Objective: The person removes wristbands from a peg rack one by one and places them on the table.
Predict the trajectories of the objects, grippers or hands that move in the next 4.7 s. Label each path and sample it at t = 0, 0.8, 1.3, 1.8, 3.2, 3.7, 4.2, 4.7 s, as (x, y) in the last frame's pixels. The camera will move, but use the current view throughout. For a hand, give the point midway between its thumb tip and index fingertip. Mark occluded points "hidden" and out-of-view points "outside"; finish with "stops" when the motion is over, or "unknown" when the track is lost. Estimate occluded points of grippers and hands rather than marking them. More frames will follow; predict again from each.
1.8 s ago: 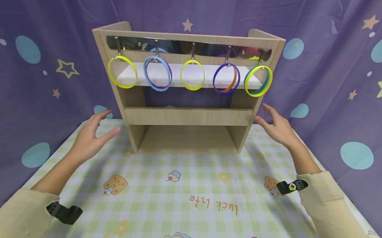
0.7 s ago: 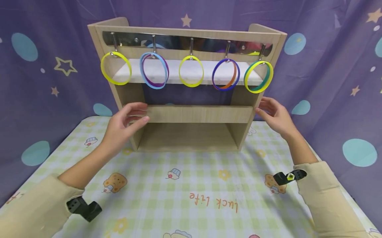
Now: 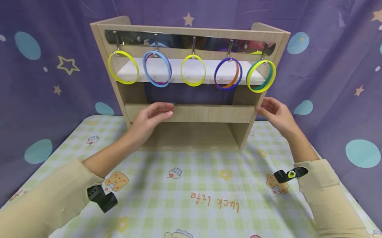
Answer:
yellow wristband: (261, 77) (261, 77) (261, 77) (261, 77) (266, 77) (268, 77) (276, 76) (277, 89)
left hand: (168, 110) (198, 107) (219, 103) (236, 90) (254, 85) (258, 84) (262, 79) (260, 88)

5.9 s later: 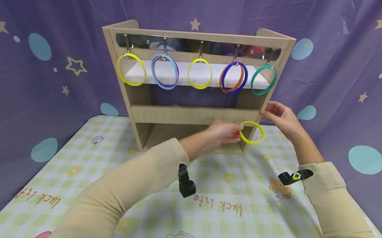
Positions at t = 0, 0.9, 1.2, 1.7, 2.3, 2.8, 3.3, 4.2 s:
yellow wristband: (252, 133) (242, 158) (242, 165) (245, 169) stops
left hand: (237, 128) (231, 154) (231, 161) (233, 165) (235, 168) (234, 168) (234, 168) (231, 160)

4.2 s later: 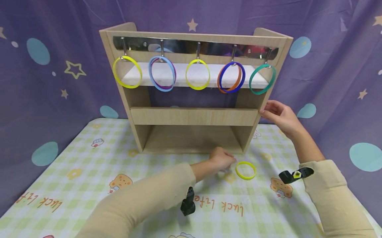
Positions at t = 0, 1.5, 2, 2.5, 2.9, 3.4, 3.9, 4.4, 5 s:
green wristband: (262, 79) (262, 79) (262, 79) (266, 80) (269, 80) (269, 80) (275, 77) (279, 79) (268, 106)
left hand: (231, 160) (253, 106) (249, 86) (253, 86) (258, 85) (257, 80) (261, 77) (261, 78) (251, 100)

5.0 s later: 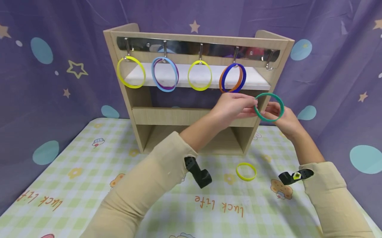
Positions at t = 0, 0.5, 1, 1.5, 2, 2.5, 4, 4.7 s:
green wristband: (269, 107) (251, 126) (241, 138) (234, 151) (230, 165) (227, 170) stops
left hand: (253, 101) (237, 119) (228, 131) (223, 146) (220, 160) (217, 165) (218, 137) (220, 108)

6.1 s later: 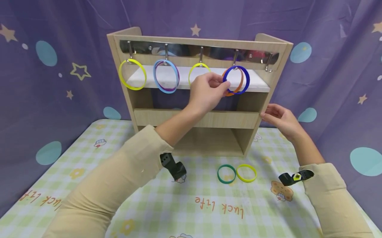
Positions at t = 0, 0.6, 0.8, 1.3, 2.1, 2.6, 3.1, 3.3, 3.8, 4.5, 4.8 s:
dark blue wristband: (236, 80) (240, 99) (235, 111) (229, 126) (217, 141) (212, 150) (208, 160) (207, 163) (205, 168) (208, 171) (207, 172)
left hand: (224, 83) (226, 94) (222, 104) (217, 120) (206, 138) (200, 146) (197, 155) (196, 158) (195, 164) (197, 168) (197, 169)

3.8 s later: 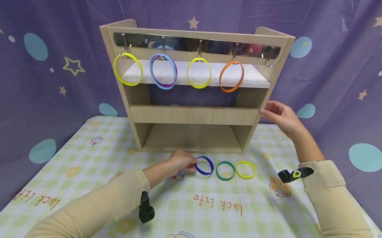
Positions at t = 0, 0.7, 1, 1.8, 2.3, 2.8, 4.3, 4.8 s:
left hand: (194, 162) (196, 165) (195, 166) (194, 167) (192, 161) (201, 141) (218, 84) (224, 84)

